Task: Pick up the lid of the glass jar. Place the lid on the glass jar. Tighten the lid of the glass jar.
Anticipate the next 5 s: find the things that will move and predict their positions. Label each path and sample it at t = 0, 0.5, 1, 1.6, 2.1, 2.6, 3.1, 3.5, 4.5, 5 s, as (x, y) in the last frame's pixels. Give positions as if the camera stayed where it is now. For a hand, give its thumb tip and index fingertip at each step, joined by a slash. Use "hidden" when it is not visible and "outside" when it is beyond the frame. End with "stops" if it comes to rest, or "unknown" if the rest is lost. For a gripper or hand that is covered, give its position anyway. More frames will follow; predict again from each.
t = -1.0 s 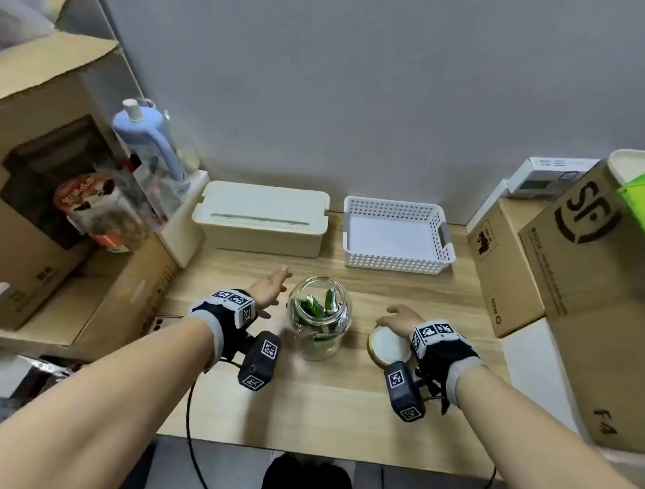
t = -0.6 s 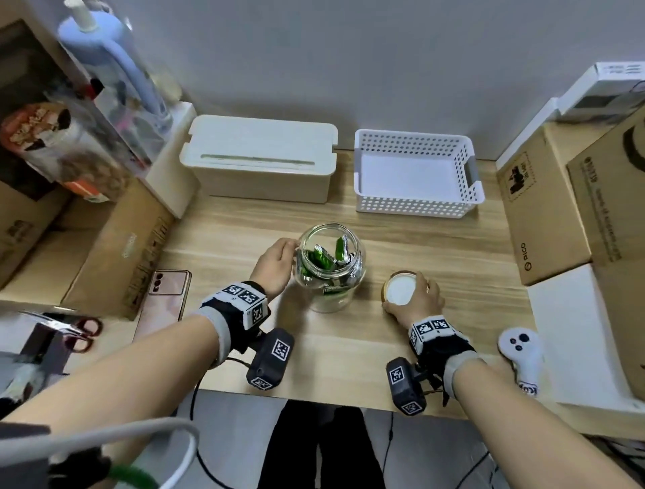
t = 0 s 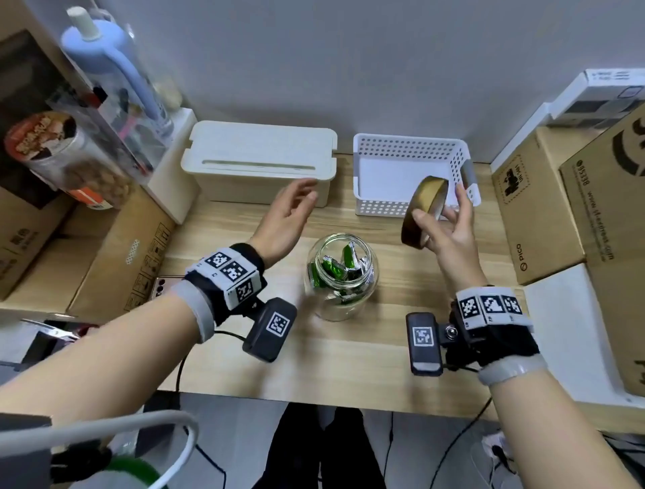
round wooden jar lid: (424, 212) (359, 202) (354, 258) (360, 262) (357, 261) (344, 252) (337, 256) stops
left hand: (313, 195)/(318, 182) (377, 200)/(377, 153) (346, 291)/(374, 235) (379, 281)/(394, 225) (376, 281)/(396, 229) (344, 293)/(331, 208) (338, 306)/(327, 234) (339, 306)/(326, 234) (338, 301)/(327, 231) (338, 301)/(328, 229)
right hand: (414, 213)/(457, 185) (354, 224)/(391, 160) (391, 243)/(386, 241) (372, 242)/(367, 232) (373, 246)/(367, 229) (370, 237)/(378, 207) (337, 290)/(330, 221) (321, 280)/(349, 222) (327, 283)/(338, 220) (328, 288)/(333, 222)

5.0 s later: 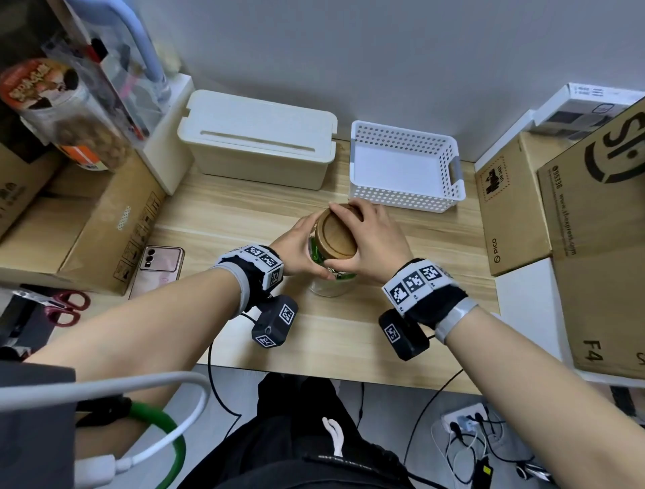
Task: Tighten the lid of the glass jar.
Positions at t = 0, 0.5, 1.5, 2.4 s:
right hand: (327, 264)/(335, 203) (333, 267)/(337, 202) (323, 258)/(335, 204) (318, 240)/(345, 201)

